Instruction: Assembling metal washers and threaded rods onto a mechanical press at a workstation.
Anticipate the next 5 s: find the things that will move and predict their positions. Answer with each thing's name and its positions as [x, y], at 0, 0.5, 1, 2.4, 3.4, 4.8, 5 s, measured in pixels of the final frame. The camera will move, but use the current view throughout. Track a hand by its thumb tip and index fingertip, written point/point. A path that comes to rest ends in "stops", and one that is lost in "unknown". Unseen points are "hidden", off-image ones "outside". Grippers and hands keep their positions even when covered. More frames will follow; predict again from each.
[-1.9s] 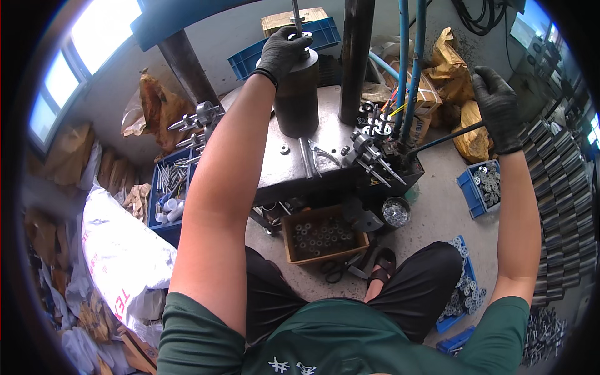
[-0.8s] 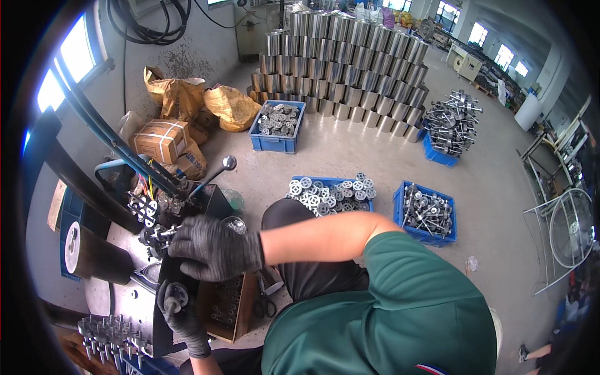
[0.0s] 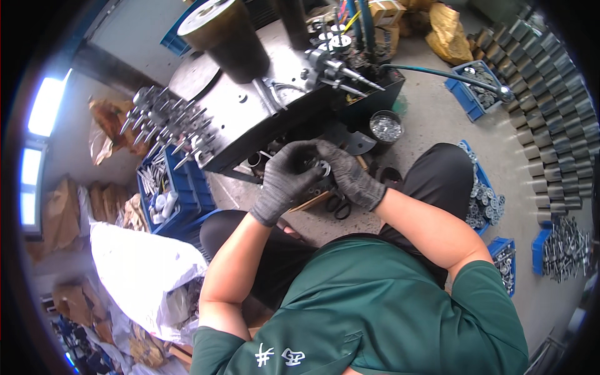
steel shaft with gear discs: [319, 169] [309, 167] [306, 170] [476, 232] [500, 261] hidden hidden
left hand: [320, 170]/[315, 147] [313, 169]/[306, 150] [307, 170]/[301, 150] [280, 166]/[284, 153] [274, 183]/[281, 175] [148, 123]/[144, 119] [134, 141]/[138, 130]
right hand: [321, 144]/[308, 149] [334, 152]/[327, 146] [334, 150]/[325, 148] [488, 225]/[478, 224] [497, 255]/[507, 258] [475, 131]/[474, 125] [398, 139]/[392, 130]

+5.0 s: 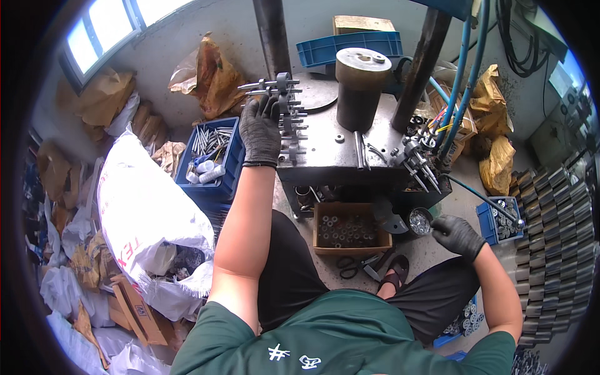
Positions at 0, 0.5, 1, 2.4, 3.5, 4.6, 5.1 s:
press lever with ball knob: [484, 198] [484, 198] [484, 198] [484, 198] [484, 198] [484, 198] [472, 190]
steel shaft with gear discs: [272, 90] [276, 80] [306, 108] [347, 137] [332, 138] [367, 38] [372, 39]
left hand: [251, 101]/[259, 96] [258, 93]/[270, 80] [321, 102]/[322, 90] [352, 145]/[350, 139] [334, 149]/[333, 140] [375, 46]/[370, 31] [383, 46]/[374, 33]
right hand: [435, 234]/[435, 226] [403, 241]/[399, 235] [354, 187]/[349, 176] [383, 58]/[388, 55] [380, 239]/[377, 233] [390, 258]/[388, 248] [467, 218]/[472, 186]

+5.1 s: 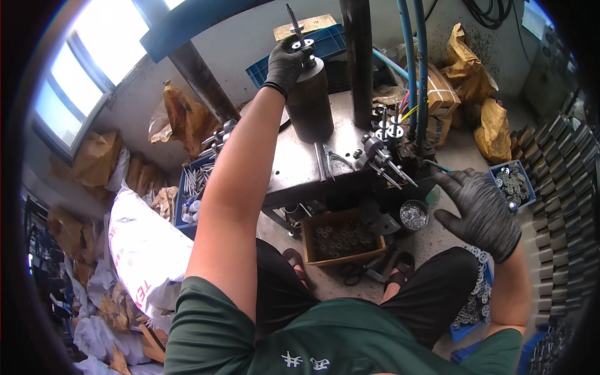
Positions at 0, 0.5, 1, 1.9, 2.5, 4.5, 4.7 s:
press lever with ball knob: [452, 174] [457, 188] [457, 199] [459, 197] [463, 144] [464, 185] [464, 162]
left hand: [314, 47]/[303, 37] [319, 45]/[308, 35] [321, 46]/[309, 36] [320, 47]/[309, 36] [320, 45]/[311, 41] [315, 43]/[315, 40] [317, 45]/[319, 43]
right hand: [442, 214]/[440, 176] [464, 231]/[465, 211] [465, 244]/[467, 241] [471, 239]/[467, 227] [478, 88]/[479, 73] [486, 190]/[484, 177] [491, 126]/[490, 114]

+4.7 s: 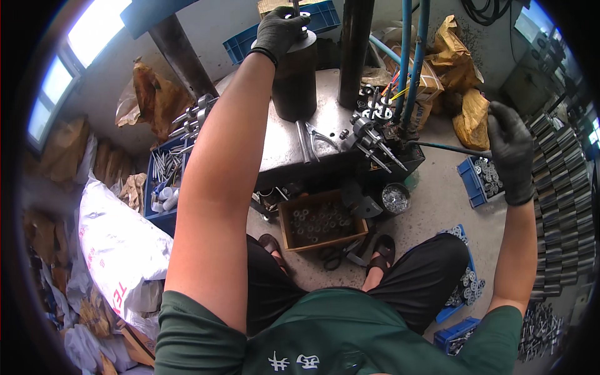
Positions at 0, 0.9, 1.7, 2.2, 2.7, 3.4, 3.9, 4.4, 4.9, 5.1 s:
press lever with ball knob: [456, 149] [450, 122] [461, 172] stops
steel shaft with gear discs: [299, 17] [320, 74] [362, 234] [346, 210] [346, 216] [480, 284] [470, 353] hidden hidden hidden
left hand: [309, 17]/[310, 15] [343, 106]/[339, 78] [353, 228]/[369, 211] [346, 213]/[353, 197] [344, 217]/[350, 200] [317, 203]/[323, 189] [316, 223]/[324, 215] [315, 226]/[322, 217] [278, 167]/[277, 154] [215, 142]/[214, 132]
right hand: [492, 117]/[491, 105] [473, 65]/[476, 57] [378, 204]/[356, 210] [361, 213]/[356, 204] [355, 212]/[343, 209] [496, 285]/[488, 274] [474, 347]/[473, 348] [454, 328]/[459, 328] [485, 258]/[488, 249] [432, 231]/[428, 220]

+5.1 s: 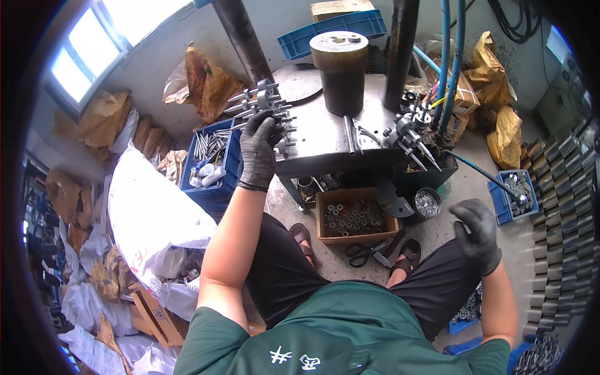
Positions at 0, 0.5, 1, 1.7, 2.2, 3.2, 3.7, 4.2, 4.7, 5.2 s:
steel shaft with gear discs: [261, 106] [257, 103] [299, 119] [326, 120] [327, 119] [324, 114] [324, 115] [322, 116] [328, 114] [322, 118]
left hand: [270, 121]/[269, 114] [235, 110]/[244, 103] [301, 109]/[305, 96] [338, 123]/[332, 122] [338, 125]/[334, 125] [341, 126]/[337, 127] [337, 125]/[334, 127] [337, 123]/[336, 127] [340, 124]/[338, 127] [333, 124]/[333, 130]
right hand: [459, 224]/[457, 211] [399, 233]/[395, 224] [403, 226]/[402, 220] [338, 232]/[337, 225] [347, 235]/[351, 231] [339, 234]/[343, 232] [346, 225]/[350, 223] [345, 229]/[348, 229] [346, 217]/[348, 210] [343, 227]/[345, 225]

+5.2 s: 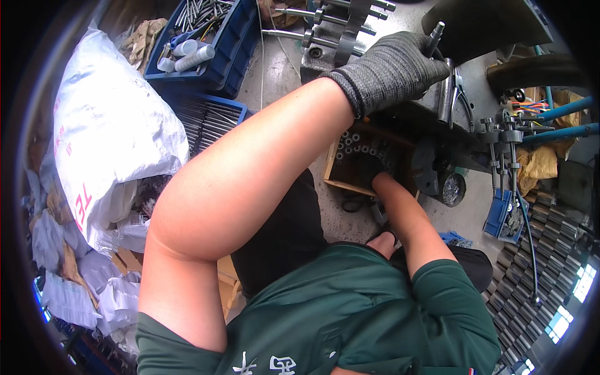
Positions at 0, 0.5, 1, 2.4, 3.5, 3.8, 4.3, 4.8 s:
steel shaft with gear discs: [430, 46] [435, 68] [416, 30] [454, 35] hidden hidden hidden hidden
left hand: [449, 71]/[431, 69] [426, 83]/[419, 65] [430, 18]/[436, 42] [469, 73]/[457, 34] unknown
right hand: [350, 162]/[351, 158] [371, 183]/[371, 170] [438, 101]/[432, 85] unknown

